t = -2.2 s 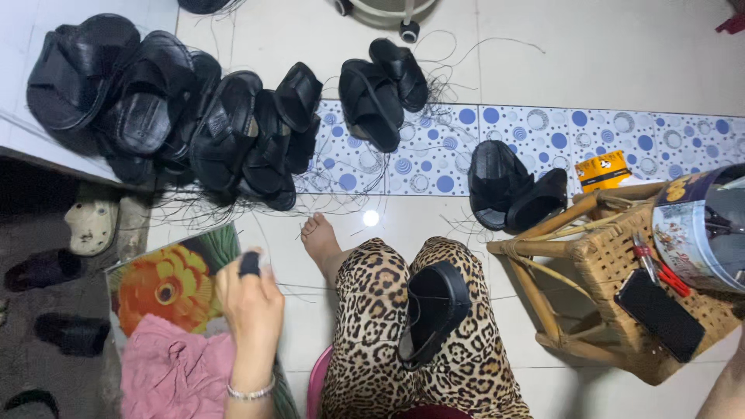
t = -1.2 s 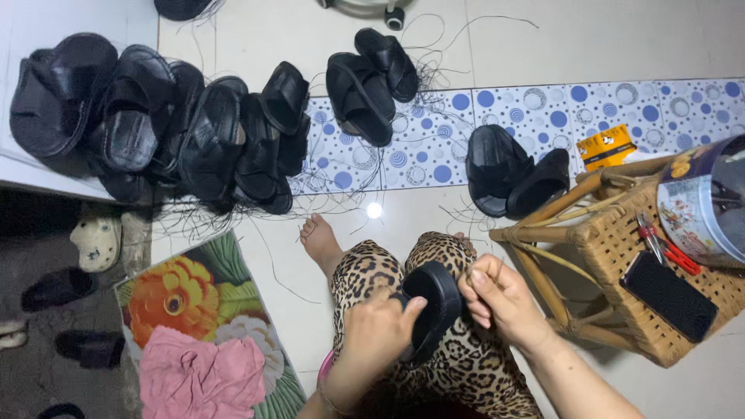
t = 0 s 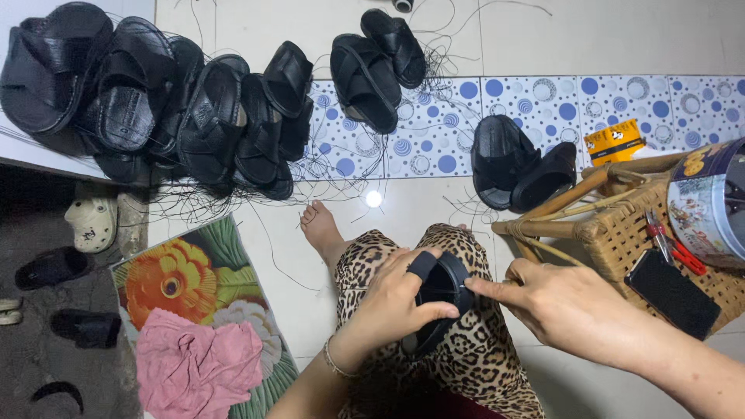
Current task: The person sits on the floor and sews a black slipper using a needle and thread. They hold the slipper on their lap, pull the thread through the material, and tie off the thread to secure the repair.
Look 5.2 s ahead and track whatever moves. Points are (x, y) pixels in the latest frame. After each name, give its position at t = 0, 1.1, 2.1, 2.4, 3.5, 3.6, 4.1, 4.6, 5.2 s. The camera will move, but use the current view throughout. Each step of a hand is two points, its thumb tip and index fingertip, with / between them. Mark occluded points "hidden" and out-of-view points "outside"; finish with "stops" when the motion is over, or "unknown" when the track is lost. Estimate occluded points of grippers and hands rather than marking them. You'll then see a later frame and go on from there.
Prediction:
sewing awl needle: (475, 285) (462, 287) (517, 303) (477, 312) (493, 300) (519, 297) (495, 258) hidden hidden
black thread: hidden (442, 291) (442, 294) (437, 304) (474, 299) (476, 292) (470, 274) (310, 290) (398, 320)
left hand: (457, 314)/(439, 253) (456, 314)/(445, 306) (429, 283)/(430, 261) (428, 297)/(425, 274) (432, 297)/(429, 264) (442, 304)/(413, 317) (437, 298)/(410, 322) (281, 270)/(284, 274) (401, 347)/(400, 347)
right hand: (511, 306)/(471, 283) (478, 296)/(491, 293) (486, 301)/(487, 317) (469, 315)/(446, 299) (482, 309)/(472, 300) (488, 294)/(485, 311) (476, 242)/(488, 278) (438, 318)/(428, 256) (447, 323)/(452, 286)

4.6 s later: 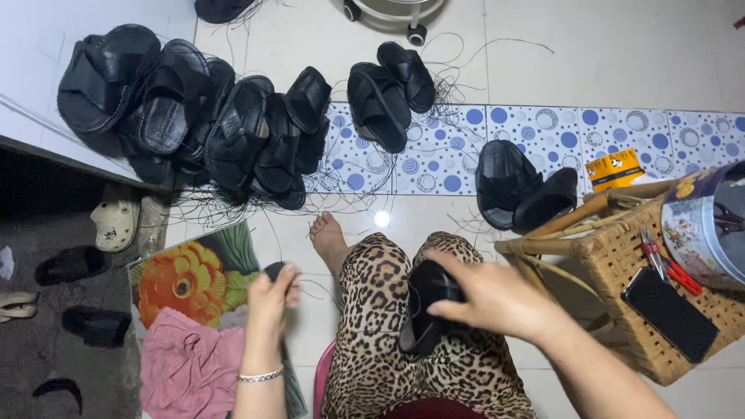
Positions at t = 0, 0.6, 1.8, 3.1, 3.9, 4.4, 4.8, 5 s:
black slipper: (428, 305) (433, 299) (452, 304) (447, 304) (447, 304) (449, 309) (441, 306) (441, 306)
sewing awl needle: hidden hidden (486, 324) (463, 317) (557, 340) (528, 341) (484, 359) (490, 355)
black thread: (317, 289) (399, 316) hidden (454, 324) (507, 330) (485, 340) (445, 345) (450, 348)
left hand: (291, 268)/(293, 272) (400, 341)/(400, 343) (463, 343)/(448, 279) (475, 384)/(470, 386) (438, 309)/(446, 305) (438, 303)/(414, 328) (447, 328)/(438, 365) (433, 324)/(431, 338)
right hand: (436, 311)/(430, 256) (444, 320)/(451, 282) (522, 346)/(480, 321) (489, 336)/(488, 326) (555, 358)/(535, 296) (509, 345)/(523, 367) (455, 354)/(445, 337) (470, 337)/(460, 334)

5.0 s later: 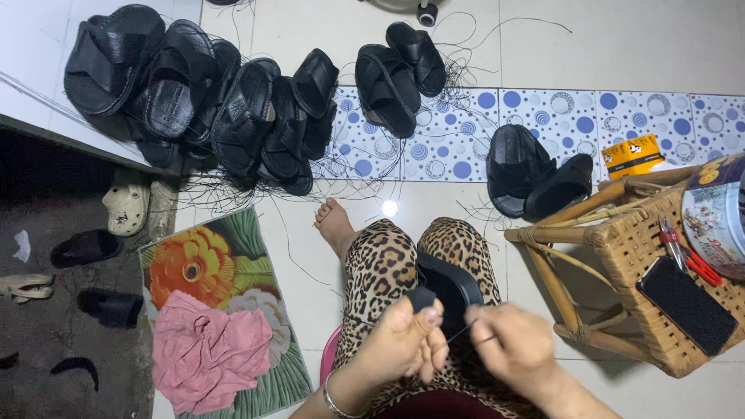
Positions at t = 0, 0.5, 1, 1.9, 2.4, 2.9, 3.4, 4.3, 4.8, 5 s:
sewing awl needle: (498, 340) (513, 329) (529, 318) (537, 296) (487, 306) (480, 300) (473, 301) (505, 306) (517, 295) (491, 301)
black thread: (458, 333) (407, 298) (489, 313) (336, 275) (459, 311) (458, 307) (457, 302) (456, 301) (461, 304) (400, 302)
left hand: (440, 308)/(438, 322) (367, 289)/(362, 253) (450, 307)/(422, 327) (303, 277)/(302, 259) (450, 307)/(430, 264) (471, 320)/(452, 262) (463, 321)/(443, 291) (429, 296)/(433, 295) (442, 302)/(431, 307) (369, 278)/(361, 286)
right hand: (478, 322)/(468, 319) (687, 244)/(701, 241) (500, 317)/(497, 330) (533, 294)/(514, 250) (520, 326)/(486, 302) (506, 313)/(480, 296) (488, 313)/(496, 301) (545, 329)/(502, 300) (524, 307)/(493, 283) (521, 322)/(489, 299)

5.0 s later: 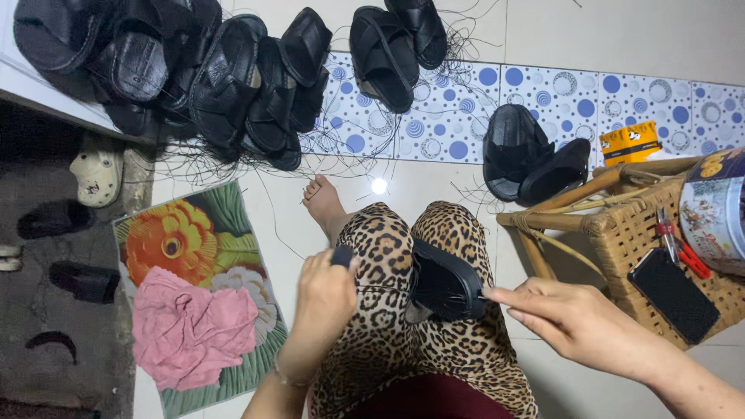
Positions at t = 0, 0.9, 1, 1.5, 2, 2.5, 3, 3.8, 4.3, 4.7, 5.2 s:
sewing awl needle: (487, 296) (476, 298) (477, 298) (465, 294) (468, 293) (481, 299) (533, 307) (585, 276) (530, 319) (531, 316) (533, 311)
black thread: (390, 290) (447, 303) (448, 302) (451, 302) (454, 301) (468, 304) (492, 306) (430, 296) (486, 316) (519, 290) (477, 310)
left hand: (358, 264)/(349, 272) (436, 293)/(412, 270) (466, 321)/(442, 269) (471, 316)/(455, 260) (434, 305)/(442, 307) (463, 312)/(464, 289) (461, 300)/(446, 242) (375, 282)/(381, 283) (394, 279)/(394, 264) (449, 347)/(423, 354) (433, 296)/(393, 313)
right hand: (517, 318)/(485, 293) (507, 318)/(475, 294) (512, 317)/(478, 298) (511, 314)/(484, 297) (488, 308)/(483, 290) (531, 320)/(485, 296) (502, 314)/(508, 323) (585, 251)/(584, 257) (503, 329)/(505, 319) (735, 242)/(720, 233) (502, 311)/(491, 325)

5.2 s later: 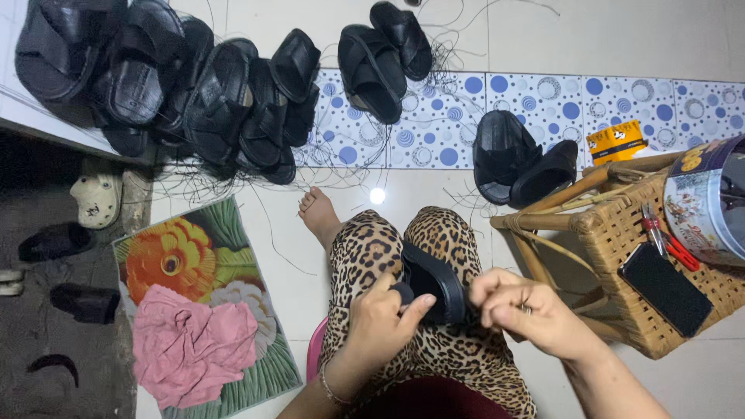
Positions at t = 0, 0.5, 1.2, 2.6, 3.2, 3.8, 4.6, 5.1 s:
sewing awl needle: (523, 310) (511, 266) (479, 293) (464, 291) (476, 299) (520, 298) (522, 293) (523, 290)
black thread: (470, 312) (475, 294) (357, 290) (442, 294) (459, 301) (477, 295) (484, 291) (446, 330)
left hand: (428, 301)/(391, 320) (429, 291)/(394, 311) (270, 272)/(261, 275) (435, 302)/(432, 299) (452, 309)/(456, 287) (427, 288)/(431, 267) (384, 298)/(395, 293) (455, 357)/(437, 365)
right hand: (493, 311)/(484, 325) (499, 248)/(504, 274) (502, 315)/(469, 281) (478, 303)/(471, 284) (501, 319)/(481, 298) (496, 311)/(505, 327) (518, 288)/(515, 294) (500, 286)/(493, 257)

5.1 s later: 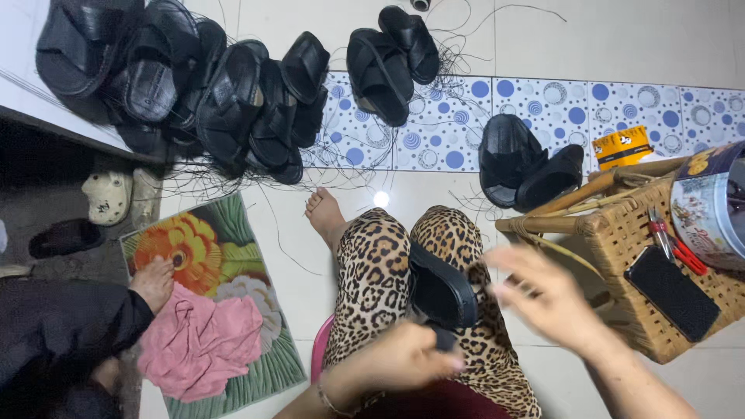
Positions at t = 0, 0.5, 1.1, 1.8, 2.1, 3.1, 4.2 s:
black slipper: (441, 287) (441, 286) (441, 290) (432, 266) (431, 266) (440, 266) (443, 269)
sewing awl needle: (526, 289) (511, 280) hidden hidden hidden (493, 301) (471, 298)
black thread: (449, 326) (476, 299) (385, 307) hidden hidden hidden (404, 298)
left hand: (458, 353)/(440, 360) (437, 296)/(407, 314) (364, 308)/(357, 314) (403, 330)/(400, 334) (357, 300)/(345, 281) (465, 320)/(442, 256) (350, 290)/(341, 286)
right hand: (503, 284)/(497, 256) (496, 267)/(499, 298) (441, 289)/(439, 261) (453, 288)/(447, 257) (515, 298)/(497, 252) (525, 317)/(476, 298) (483, 307)/(501, 303)

